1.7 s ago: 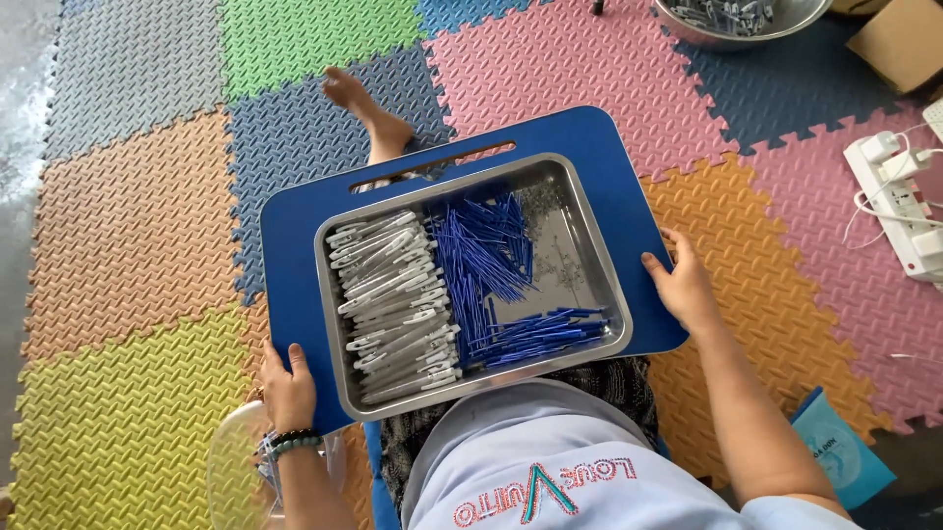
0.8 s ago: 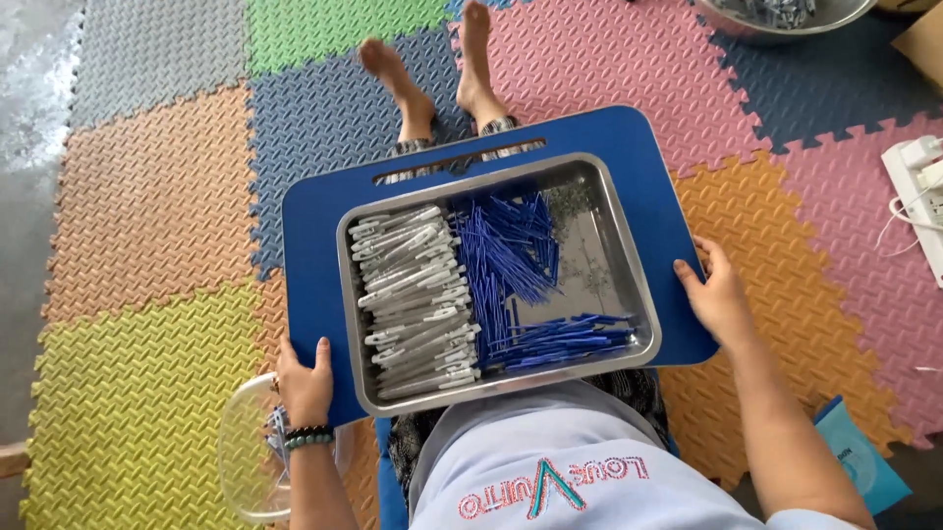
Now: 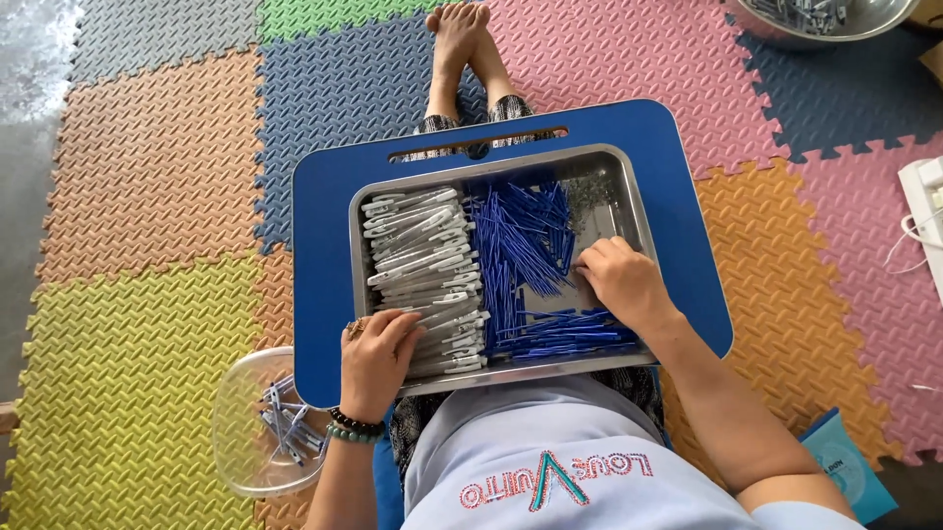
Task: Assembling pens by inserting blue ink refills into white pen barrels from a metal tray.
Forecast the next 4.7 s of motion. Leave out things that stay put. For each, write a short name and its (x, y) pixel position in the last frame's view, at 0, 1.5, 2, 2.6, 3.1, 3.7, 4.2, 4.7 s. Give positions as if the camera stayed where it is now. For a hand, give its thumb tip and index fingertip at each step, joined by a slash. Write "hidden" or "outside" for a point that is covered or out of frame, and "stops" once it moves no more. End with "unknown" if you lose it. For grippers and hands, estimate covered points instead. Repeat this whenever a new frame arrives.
white pen barrel: hidden (448, 308) (489, 322) (496, 331) (495, 330) (492, 327) (492, 328) (497, 320)
left hand: (423, 329)/(420, 319) (464, 307)/(471, 291) (502, 327)/(506, 304) (508, 334)/(509, 317) (504, 334)/(509, 307) (505, 338)/(508, 310) (505, 340)/(506, 311) (503, 331)/(500, 303)
right hand: (577, 267)/(584, 267) (583, 259)/(582, 253) (588, 250)/(590, 244) (501, 321)/(500, 310) (513, 227)/(516, 228) (505, 241)/(509, 236) (506, 234)/(513, 232) (507, 224)/(503, 184)

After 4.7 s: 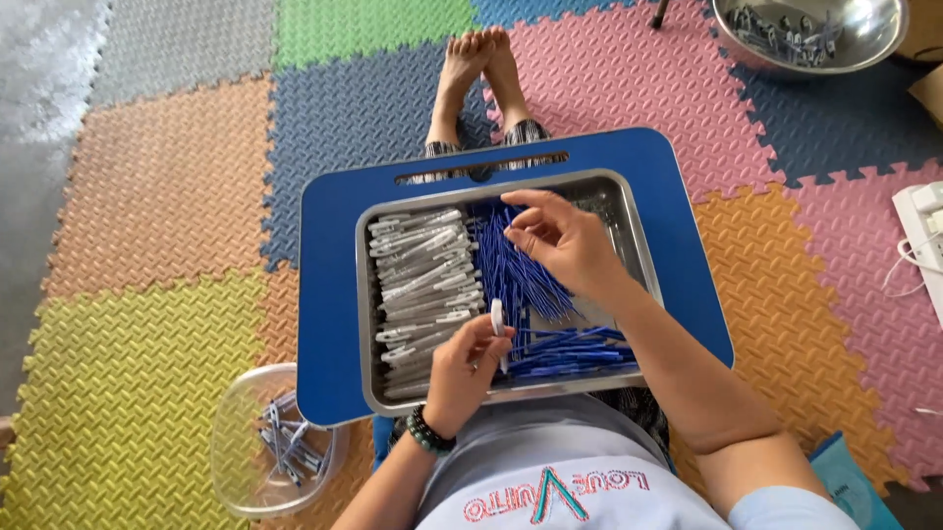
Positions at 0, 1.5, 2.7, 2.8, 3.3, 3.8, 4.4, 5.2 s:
white pen barrel: (500, 330) (485, 332) (507, 320) (507, 320) (505, 320) (506, 320) (506, 324) (226, 383)
left hand: (506, 341)/(503, 314) (489, 340)/(488, 308) (504, 344)/(507, 314) (502, 343)/(506, 314) (500, 341)/(505, 312) (498, 340)/(501, 318) (498, 345)/(500, 322) (236, 397)/(223, 402)
right hand: (511, 237)/(509, 199) (573, 268)/(577, 260) (528, 272)/(526, 260) (527, 273)/(523, 260) (525, 284)/(525, 270) (527, 280)/(525, 284) (527, 286)/(529, 296) (601, 298)/(602, 296)

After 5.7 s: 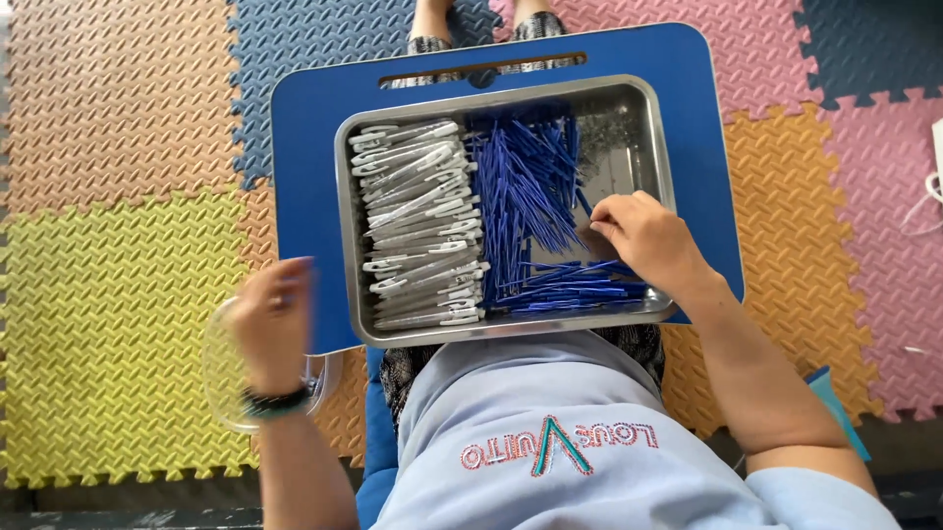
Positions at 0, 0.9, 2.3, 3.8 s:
left hand: (302, 276)/(304, 262) (497, 265)/(494, 259) (506, 276)/(511, 250) (508, 278)/(515, 247)
right hand: (594, 225)/(602, 223) (532, 247)/(540, 232) (522, 236)/(522, 211) (531, 225)/(525, 196)

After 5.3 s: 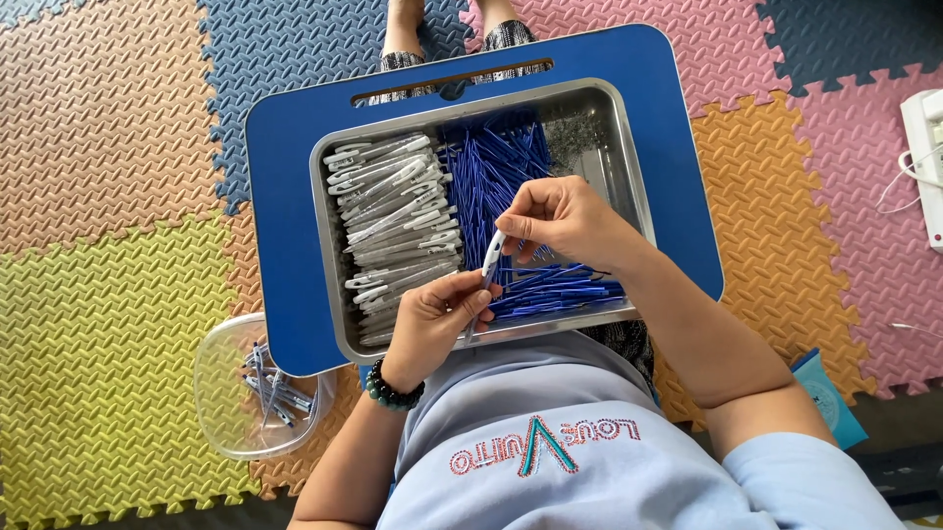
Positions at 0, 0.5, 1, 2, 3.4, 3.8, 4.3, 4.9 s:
white pen barrel: (485, 280) (457, 267) (237, 380) hidden hidden hidden hidden hidden
blue ink refill: hidden hidden hidden hidden (529, 203) (507, 219) hidden hidden
left hand: (484, 297)/(486, 275) (451, 295)/(454, 272) (232, 396)/(226, 398) (474, 292)/(470, 279) (469, 297)/(480, 279) (475, 299)/(484, 279) (454, 287)/(465, 264) (472, 300)/(479, 273)
right hand: (502, 223)/(507, 229) (521, 202)/(516, 195) (586, 194)/(589, 191) (502, 247)/(506, 231) (534, 200)/(545, 143) (513, 214)/(519, 170) (528, 270)/(531, 256) (508, 223)/(507, 189)

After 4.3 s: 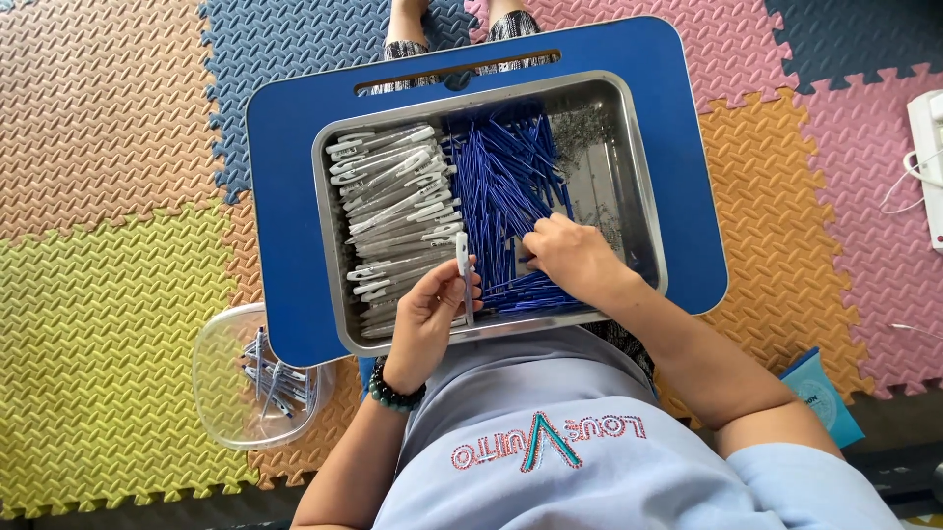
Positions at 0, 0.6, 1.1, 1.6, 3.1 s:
white pen barrel: (466, 275) (481, 280) (485, 281) (486, 275) (336, 271)
left hand: (459, 281)/(470, 258) (476, 294)/(484, 268) (479, 296)/(488, 272) (478, 294)/(487, 273) (346, 291)/(345, 266)
right hand: (532, 265)/(536, 251) (516, 217)/(515, 183) (513, 220)/(511, 199) (511, 226)/(509, 213) (529, 214)/(525, 194)

